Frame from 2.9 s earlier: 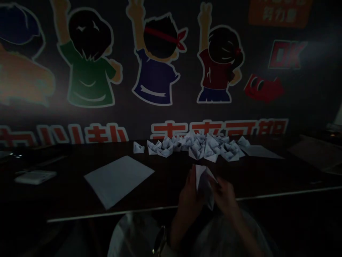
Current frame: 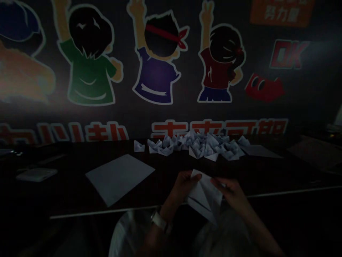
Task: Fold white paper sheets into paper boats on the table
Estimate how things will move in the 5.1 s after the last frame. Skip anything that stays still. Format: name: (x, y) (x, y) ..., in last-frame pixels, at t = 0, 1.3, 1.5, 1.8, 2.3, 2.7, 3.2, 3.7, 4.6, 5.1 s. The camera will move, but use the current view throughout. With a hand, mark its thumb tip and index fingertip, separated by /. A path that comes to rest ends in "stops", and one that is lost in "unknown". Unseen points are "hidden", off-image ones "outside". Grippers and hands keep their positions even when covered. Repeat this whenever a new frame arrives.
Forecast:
folded white paper: (206, 196) (200, 182) (209, 170) (204, 168) (195, 168) (192, 168) (198, 174) (197, 174) (188, 172) (192, 186)
left hand: (202, 175)/(203, 178) (187, 162)/(191, 164) (198, 172)/(198, 172) (198, 176)/(198, 180) (186, 171)/(189, 179) (196, 177)/(196, 191) (199, 183)/(197, 191) (196, 179)/(197, 182) (187, 173)/(193, 186) (192, 199)/(192, 183)
right hand: (212, 180)/(207, 181) (205, 190)/(202, 195) (214, 178)/(209, 179) (208, 178)/(204, 180) (201, 180)/(197, 189) (196, 183)/(199, 196) (208, 174)/(206, 178) (211, 175)/(207, 177) (195, 183)/(191, 171) (200, 198)/(193, 185)

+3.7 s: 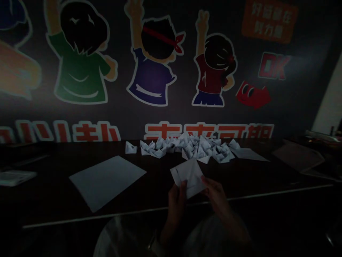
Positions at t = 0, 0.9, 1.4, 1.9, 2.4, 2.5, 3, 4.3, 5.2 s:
folded white paper: (189, 178) (179, 175) (183, 190) (183, 190) (184, 189) (184, 188) (183, 187) (181, 181) (189, 182)
left hand: (187, 183)/(188, 186) (178, 177)/(184, 190) (183, 204)/(183, 187) (181, 206)/(180, 187) (174, 193)/(181, 186) (174, 191)/(180, 187) (173, 181)/(171, 182) (186, 203)/(186, 186) (172, 183)/(175, 182)
right hand: (202, 179)/(198, 180) (186, 187)/(183, 174) (191, 202)/(185, 188) (193, 200)/(188, 193) (192, 190)/(187, 190) (191, 189)/(189, 191) (191, 180)/(191, 181) (187, 194)/(183, 182) (203, 184)/(201, 187)

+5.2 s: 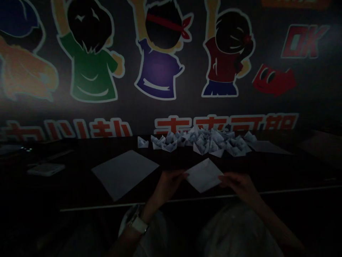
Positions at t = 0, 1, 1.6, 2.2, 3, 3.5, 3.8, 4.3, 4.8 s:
folded white paper: (204, 176) (211, 187) (200, 168) (197, 165) (200, 160) (194, 173) (194, 171) stops
left hand: (187, 176)/(190, 175) (192, 175)/(202, 171) (195, 165)/(189, 156) (194, 164)/(193, 163) (200, 165)/(196, 157) (191, 187)/(195, 176) (185, 176)/(191, 174) (182, 170)/(181, 172) (180, 171)/(181, 169)
right hand: (220, 178)/(217, 181) (230, 177)/(225, 181) (221, 173)/(213, 171) (200, 173)/(199, 174) (203, 171)/(210, 155) (207, 181)/(200, 180) (202, 179)/(201, 177) (200, 169)/(201, 170) (202, 169)/(202, 170)

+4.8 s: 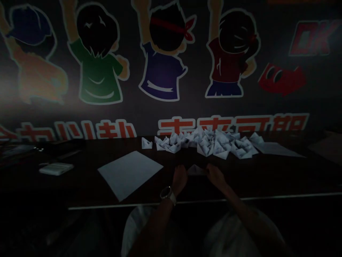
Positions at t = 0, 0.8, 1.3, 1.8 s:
left hand: (184, 171)/(185, 170) (204, 181)/(204, 171) (201, 178)/(200, 167) (193, 169)/(192, 171)

